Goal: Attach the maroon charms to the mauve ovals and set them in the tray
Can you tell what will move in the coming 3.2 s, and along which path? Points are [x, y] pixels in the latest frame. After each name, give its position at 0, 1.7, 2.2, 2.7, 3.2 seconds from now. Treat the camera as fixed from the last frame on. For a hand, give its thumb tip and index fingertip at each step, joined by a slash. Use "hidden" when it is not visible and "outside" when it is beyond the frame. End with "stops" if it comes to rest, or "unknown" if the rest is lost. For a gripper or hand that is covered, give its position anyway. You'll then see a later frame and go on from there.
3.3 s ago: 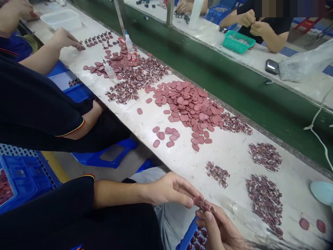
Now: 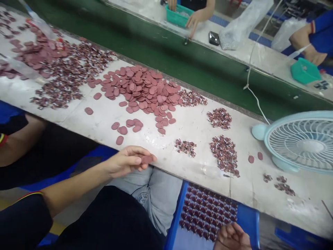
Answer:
clear glue bottle: [211, 172] hidden hidden hidden [193, 176]
mauve oval: [147, 159] [160, 180] [158, 178] [151, 167] [145, 165]
left hand: [143, 161]/[149, 154] [163, 181]/[171, 174] [162, 178]/[170, 172] [155, 167]/[162, 162] [149, 165]/[158, 161]

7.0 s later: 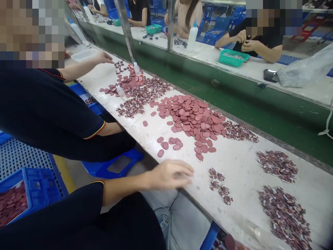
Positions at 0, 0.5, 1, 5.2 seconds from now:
mauve oval: [176, 147] [179, 150] [183, 153] [197, 193]
left hand: [192, 182]/[195, 178] [181, 156]/[182, 154] [184, 154]/[187, 149] [195, 197]/[202, 190]

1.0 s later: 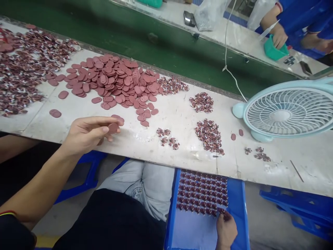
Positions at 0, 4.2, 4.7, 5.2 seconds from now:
mauve oval: [113, 128] [132, 159] [139, 167] [144, 172]
left hand: [113, 128]/[118, 121] [136, 162]/[146, 152] [143, 170]/[153, 161] [144, 187]/[153, 166]
right hand: [220, 209]/[222, 212] [173, 151]/[177, 152] unknown

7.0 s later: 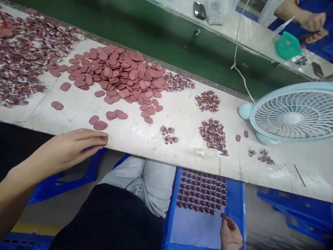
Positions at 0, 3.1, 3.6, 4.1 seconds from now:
mauve oval: [105, 139] [151, 171] [148, 171] [136, 161]
left hand: [99, 148]/[105, 143] [152, 173]/[163, 164] [150, 174]/[162, 163] [140, 163]/[151, 154]

